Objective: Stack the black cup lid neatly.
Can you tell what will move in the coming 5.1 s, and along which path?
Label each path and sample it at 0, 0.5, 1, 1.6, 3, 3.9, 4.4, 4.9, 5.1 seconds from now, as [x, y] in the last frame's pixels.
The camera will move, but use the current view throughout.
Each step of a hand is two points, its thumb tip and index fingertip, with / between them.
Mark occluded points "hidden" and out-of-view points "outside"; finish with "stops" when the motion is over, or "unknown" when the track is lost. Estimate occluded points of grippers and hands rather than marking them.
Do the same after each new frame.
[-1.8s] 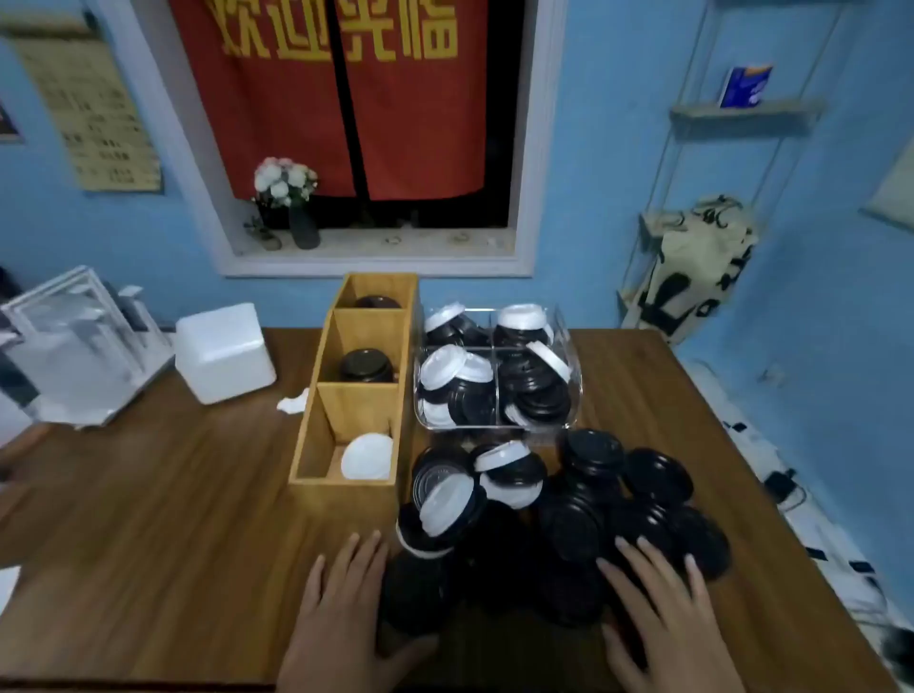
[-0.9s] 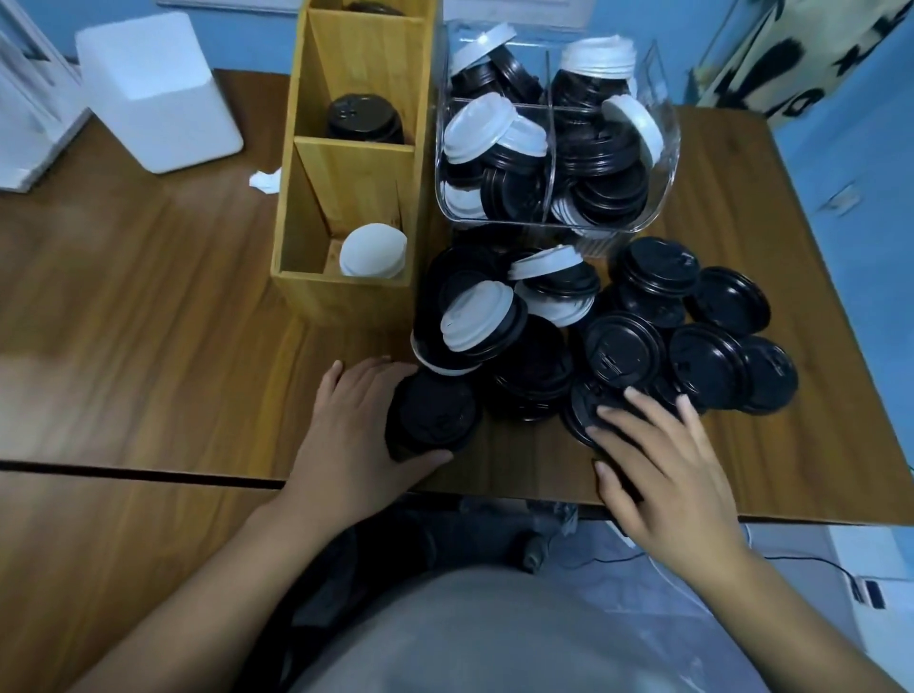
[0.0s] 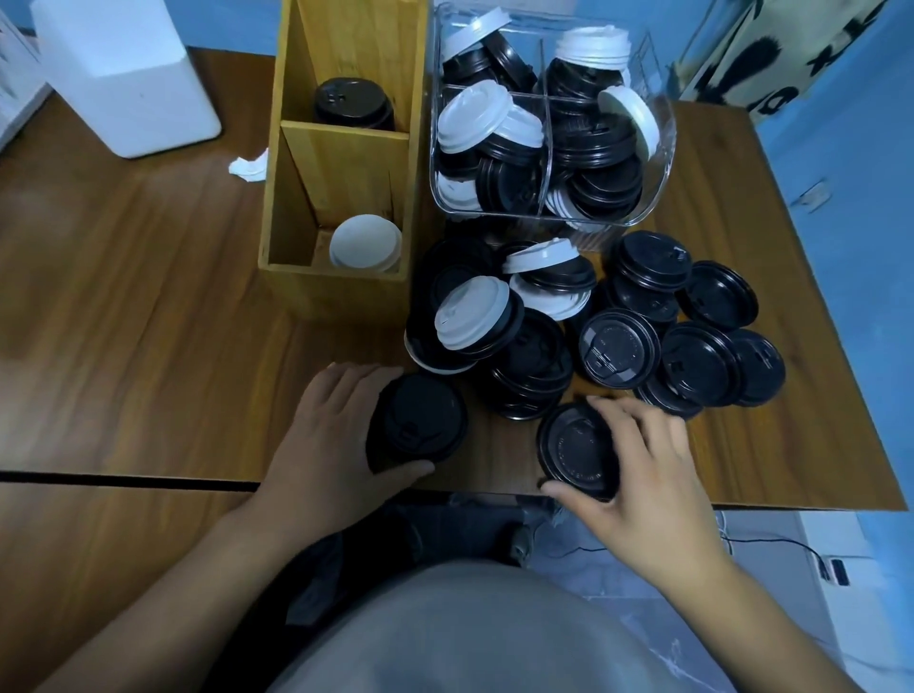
black cup lid: [423, 416] [422, 415] [367, 417] hidden hidden hidden hidden hidden hidden
black cup lid: [580, 450] [592, 443] [430, 447] [384, 422] [371, 400] [332, 388] [329, 386] stops
white cup lid: [471, 312] [471, 312] [471, 312] [471, 312] [477, 243] [414, 450] [408, 435] [412, 420] [412, 420]
left hand: [433, 464]/[403, 372] [428, 460]/[404, 365] [376, 470]/[346, 356] [373, 470]/[351, 358] [380, 443]/[344, 357] [339, 436]/[307, 348] [335, 433]/[304, 348] [325, 443]/[301, 349] [329, 444]/[307, 352]
right hand: [548, 484]/[592, 401] [572, 481]/[594, 403] [439, 497]/[404, 400] [383, 466]/[352, 382] [454, 252]/[472, 222] [440, 479]/[385, 422] [423, 470]/[383, 396] [505, 314]/[510, 269] [527, 271]/[559, 236]

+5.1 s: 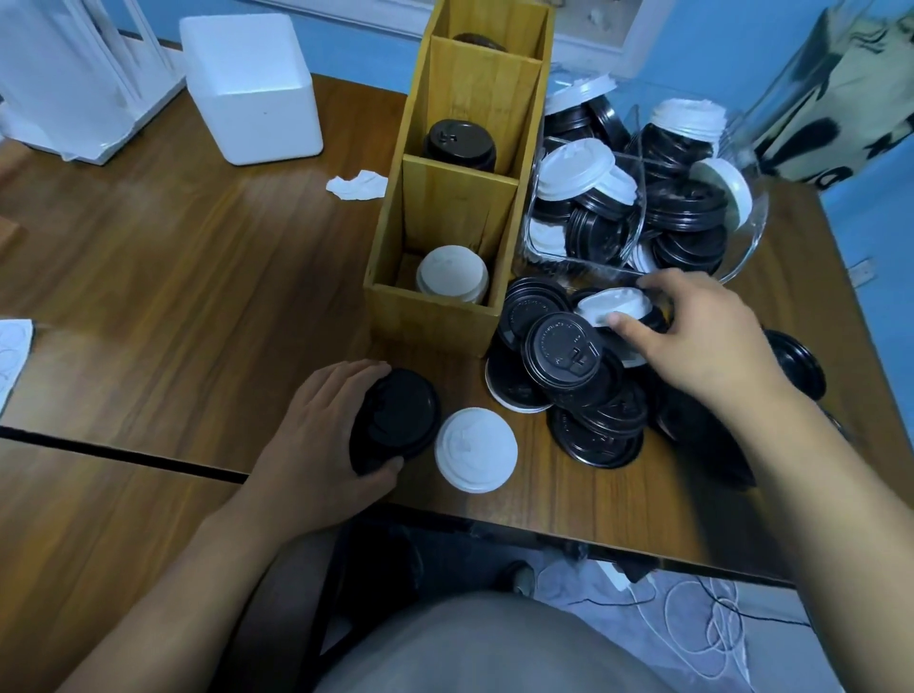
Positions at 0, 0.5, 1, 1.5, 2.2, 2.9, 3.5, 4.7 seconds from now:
white cup lid: [615, 306] [622, 367] [558, 499] [560, 492] [559, 480] [478, 453] stops
black cup lid: [563, 350] [563, 350] [563, 350] [563, 350] [563, 350] [563, 350] [563, 350] [577, 497]
left hand: [400, 463]/[389, 370] [402, 463]/[389, 368] [422, 475]/[402, 361] [477, 497]/[456, 414] [480, 496]/[461, 412] stops
right hand: [610, 321]/[641, 290] [611, 406]/[636, 345] [590, 539]/[575, 465] [573, 548]/[557, 464] [539, 514]/[561, 459] [462, 486]/[467, 443] [500, 444]/[508, 416] [587, 554]/[573, 476]

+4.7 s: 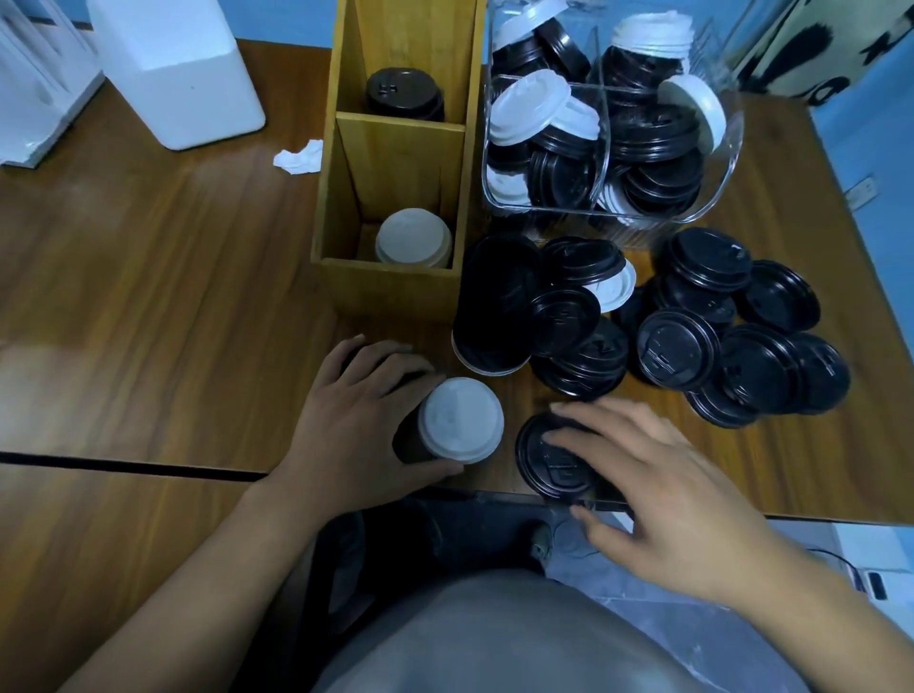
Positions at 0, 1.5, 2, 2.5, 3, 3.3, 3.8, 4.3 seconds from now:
black cup lid: [563, 320] [649, 441] [648, 442] [557, 441] [552, 425] [556, 424] [551, 434] [551, 434]
black cup lid: [591, 353] [591, 353] [591, 353] [591, 353] [591, 353] [591, 353] [604, 344] [658, 408]
right hand: [573, 511]/[554, 435] [691, 447]/[699, 465] [615, 473]/[641, 406] [528, 478]/[552, 403] [528, 458]/[558, 394] [565, 448]/[588, 402] [607, 370]/[619, 350] [644, 447]/[661, 400]

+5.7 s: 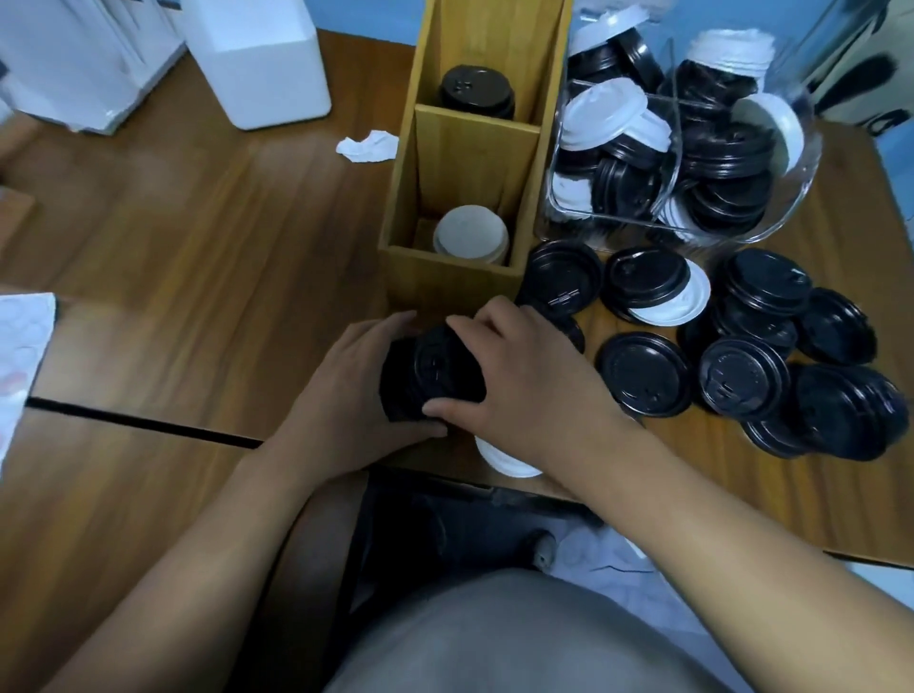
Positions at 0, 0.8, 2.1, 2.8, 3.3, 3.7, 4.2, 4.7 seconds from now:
white cup lid: [507, 456] [507, 456] [507, 456] [507, 456] [507, 456] [507, 456] [522, 431] hidden
white cup lid: hidden [535, 348] [631, 324] [695, 469] [700, 460] [709, 459] [622, 420] [521, 424]
left hand: [448, 433]/[416, 314] [438, 424]/[420, 325] [440, 427]/[425, 327] [444, 427]/[431, 323] [461, 451]/[449, 329] [503, 481]/[499, 367] [522, 470]/[510, 370] [523, 469]/[507, 360]
right hand: [422, 400]/[449, 310] [512, 373]/[516, 342] [675, 322]/[664, 344] [777, 486]/[779, 485] [696, 503]/[704, 431] [697, 507]/[684, 423] [599, 475]/[620, 374] [496, 461]/[511, 384]

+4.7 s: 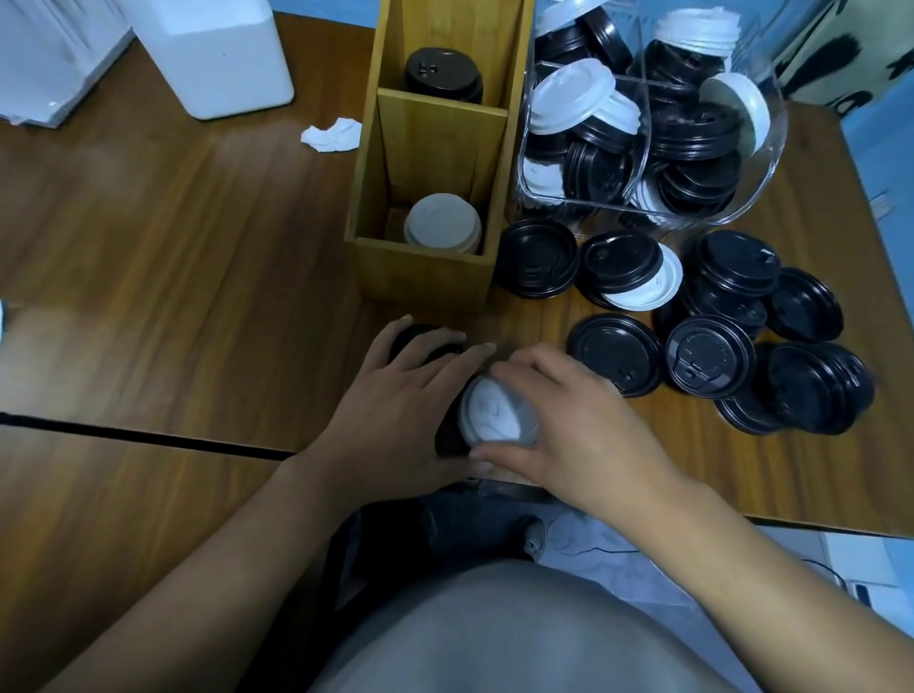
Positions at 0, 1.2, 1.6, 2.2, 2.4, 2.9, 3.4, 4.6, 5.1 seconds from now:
black cup lid: [537, 257] [548, 294] [543, 334] [531, 327] [531, 327] [531, 327] [526, 325] [597, 435] [592, 441]
white cup lid: hidden [593, 310] [640, 321] [503, 416] [498, 420] [505, 423] [507, 417] [507, 422] [506, 409]
left hand: [502, 460]/[483, 350] [522, 316]/[525, 327] [504, 326]/[487, 291] [503, 463]/[481, 341] [502, 463]/[481, 357] [509, 462]/[492, 372] [508, 459]/[496, 370] [506, 469]/[499, 378] [506, 450]/[489, 355]
right hand: [474, 453]/[487, 374] [635, 288]/[583, 285] [646, 313]/[653, 284] [474, 450]/[497, 383] [468, 453]/[490, 386] [492, 436]/[498, 382] [525, 361]/[535, 279] [594, 475]/[584, 399] [637, 392]/[637, 383]

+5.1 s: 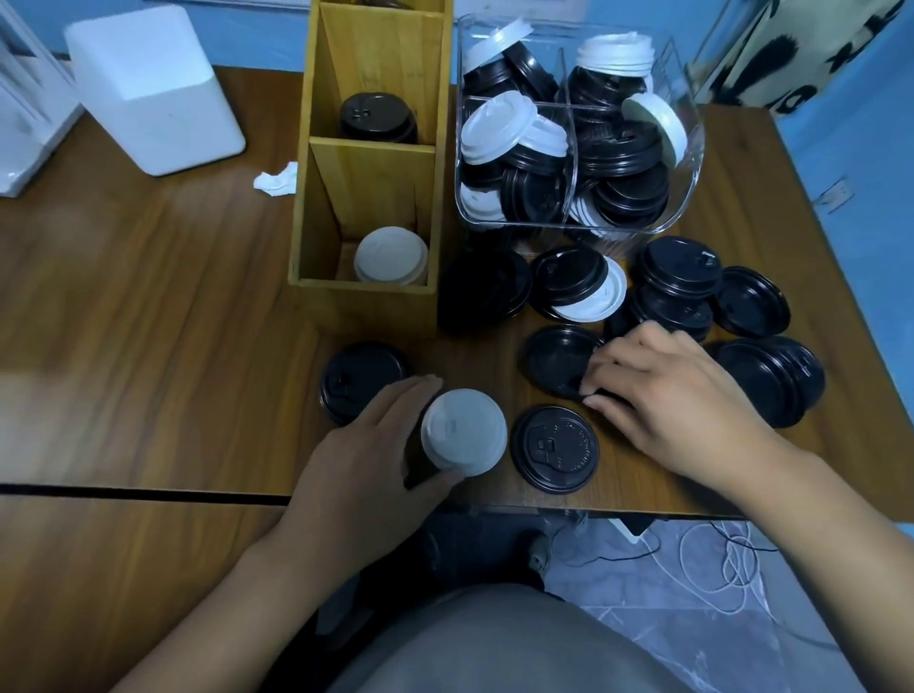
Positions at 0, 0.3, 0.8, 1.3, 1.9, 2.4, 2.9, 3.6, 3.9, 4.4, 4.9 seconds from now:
black cup lid: [563, 360] [507, 352] [404, 341] [369, 381] [354, 385] [366, 384] stops
black cup lid: [490, 283] [490, 283] [490, 283] [490, 283] [490, 283] [480, 281] [528, 364] [575, 378] [556, 447] [542, 437] [528, 397]
left hand: [461, 474]/[439, 381] [455, 423]/[435, 345] [384, 381]/[405, 388] [366, 432]/[324, 321] [371, 426]/[344, 344] [375, 428]/[346, 342] stops
right hand: [588, 403]/[588, 395] [534, 340]/[505, 335] [400, 401]/[412, 293] [379, 423]/[352, 339] [352, 416]/[324, 349] [486, 311]/[490, 300] [502, 334]/[486, 331] [561, 416]/[574, 338] [546, 483]/[556, 408] [533, 474]/[540, 397] [511, 356]/[528, 306]

